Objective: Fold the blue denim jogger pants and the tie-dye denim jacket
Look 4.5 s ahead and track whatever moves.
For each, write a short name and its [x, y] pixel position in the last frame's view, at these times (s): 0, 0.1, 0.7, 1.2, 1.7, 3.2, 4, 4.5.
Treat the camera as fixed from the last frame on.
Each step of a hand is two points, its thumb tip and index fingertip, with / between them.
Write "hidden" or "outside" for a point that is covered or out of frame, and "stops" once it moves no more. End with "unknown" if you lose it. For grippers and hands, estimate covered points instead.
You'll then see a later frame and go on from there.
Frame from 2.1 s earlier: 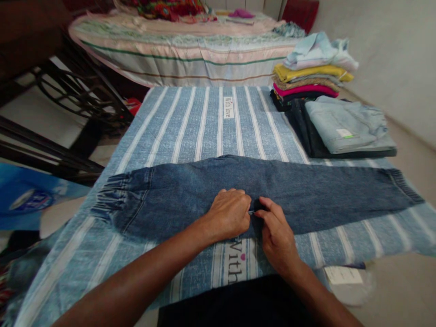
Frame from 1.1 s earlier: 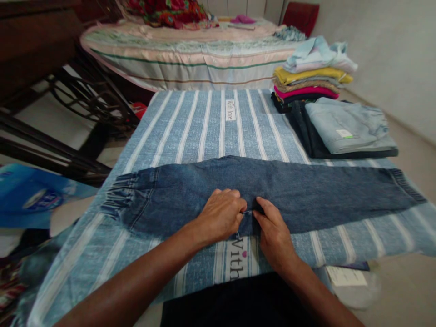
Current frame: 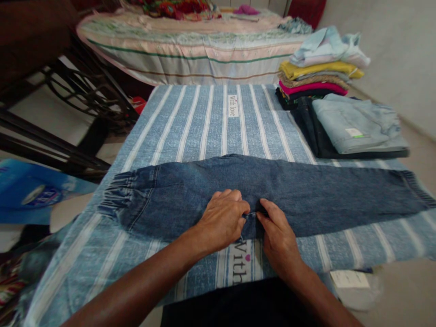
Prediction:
left hand: [243, 219]/[246, 218] [243, 218]/[247, 220] [248, 212]/[246, 217] [248, 219]/[250, 220] [258, 251]/[264, 233] [237, 250]/[241, 239] [258, 245]/[260, 226] [258, 244]/[260, 223]

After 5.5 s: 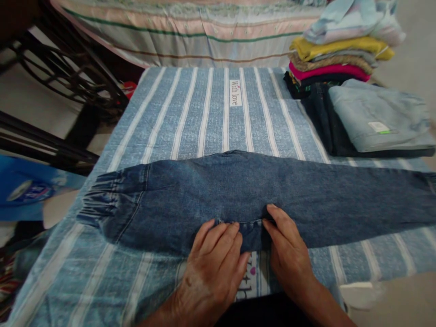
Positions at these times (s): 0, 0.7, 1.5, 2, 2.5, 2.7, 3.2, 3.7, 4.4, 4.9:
blue denim jogger pants: [257, 196] [250, 197] [246, 197] [248, 196] [247, 197] [248, 197] [249, 197] [252, 198] [258, 202] [258, 202]
left hand: [246, 252]/[246, 238] [243, 254]/[243, 243] [248, 237]/[248, 230] [246, 230]/[248, 229] [246, 233]/[249, 233] [245, 232]/[249, 232] [246, 237]/[246, 236] [231, 241]/[231, 241] [236, 243]/[238, 240] [241, 249]/[247, 243]

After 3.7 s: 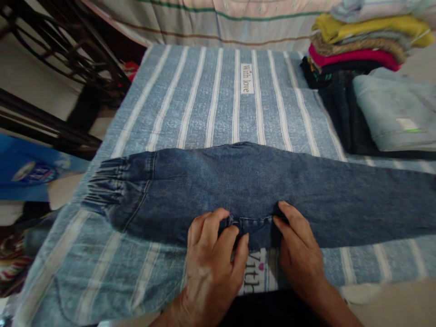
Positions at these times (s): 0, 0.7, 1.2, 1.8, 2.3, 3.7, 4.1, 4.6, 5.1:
blue denim jogger pants: [262, 193] [270, 197] [270, 197] [271, 193] [272, 193] [270, 191] stops
left hand: [240, 236]/[241, 236] [245, 238]/[248, 235] [250, 244]/[256, 238] [252, 216]/[250, 222] [261, 218]/[261, 222] [263, 213]/[264, 219] [263, 214]/[265, 221] [258, 221]/[264, 223] [257, 219]/[262, 224]

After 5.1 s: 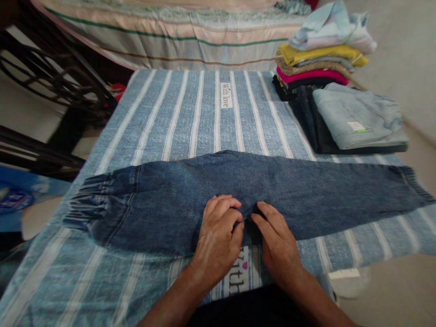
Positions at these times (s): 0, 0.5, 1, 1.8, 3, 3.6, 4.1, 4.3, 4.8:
left hand: [239, 221]/[243, 225] [237, 222]/[242, 223] [234, 223]/[241, 224] [234, 224]/[247, 229] [233, 222]/[238, 223] [233, 223]/[236, 226] [231, 217]/[234, 221] [231, 217]/[234, 220] [229, 220]/[234, 220]
right hand: [264, 229]/[250, 218] [262, 229]/[250, 226] [264, 231]/[250, 228] stops

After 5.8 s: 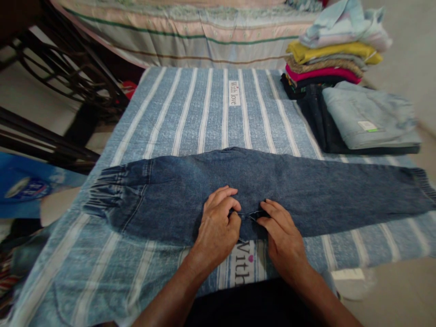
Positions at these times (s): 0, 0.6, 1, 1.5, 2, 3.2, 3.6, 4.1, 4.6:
left hand: [230, 213]/[241, 214] [245, 219]/[251, 216] [249, 215]/[253, 220] [247, 211]/[251, 215] [246, 211]/[250, 214] [245, 212]/[252, 212] [249, 209]/[251, 210] [249, 209]/[250, 210] [250, 212]/[251, 214]
right hand: [273, 225]/[255, 224] [273, 225]/[256, 218] [274, 224]/[258, 224] [271, 223]/[256, 217] [270, 224]/[255, 215] [268, 224]/[252, 213] [270, 224]/[253, 214] [275, 228]/[256, 215] [259, 242]/[259, 215]

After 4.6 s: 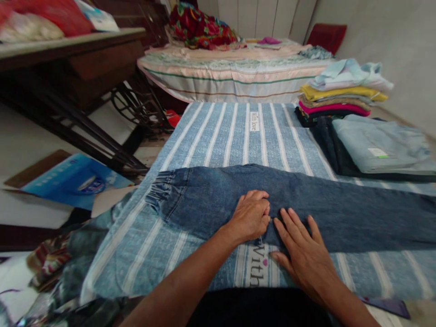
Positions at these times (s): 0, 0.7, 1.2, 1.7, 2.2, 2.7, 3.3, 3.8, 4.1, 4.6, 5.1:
blue denim jogger pants: [273, 203] [274, 203] [273, 202] [267, 201] [267, 201] [267, 201] [267, 201] [267, 201] [267, 201] [267, 201] [250, 204]
left hand: [266, 218]/[268, 219] [267, 217]/[267, 219] [256, 221]/[258, 213] [259, 216]/[262, 200] [271, 210]/[270, 194] [274, 211]/[270, 194] [275, 214]/[269, 197] [276, 218]/[268, 199] [277, 218]/[268, 200] [278, 221]/[268, 200] [265, 201]/[259, 187]
right hand: [274, 248]/[274, 222] [266, 252]/[270, 225] [268, 252]/[262, 227] [262, 253]/[265, 221] [263, 252]/[268, 218] [273, 256]/[274, 222] [277, 249]/[276, 221] [278, 250]/[276, 222] [276, 249]/[277, 220] [260, 170]/[258, 174] [243, 164]/[251, 172]

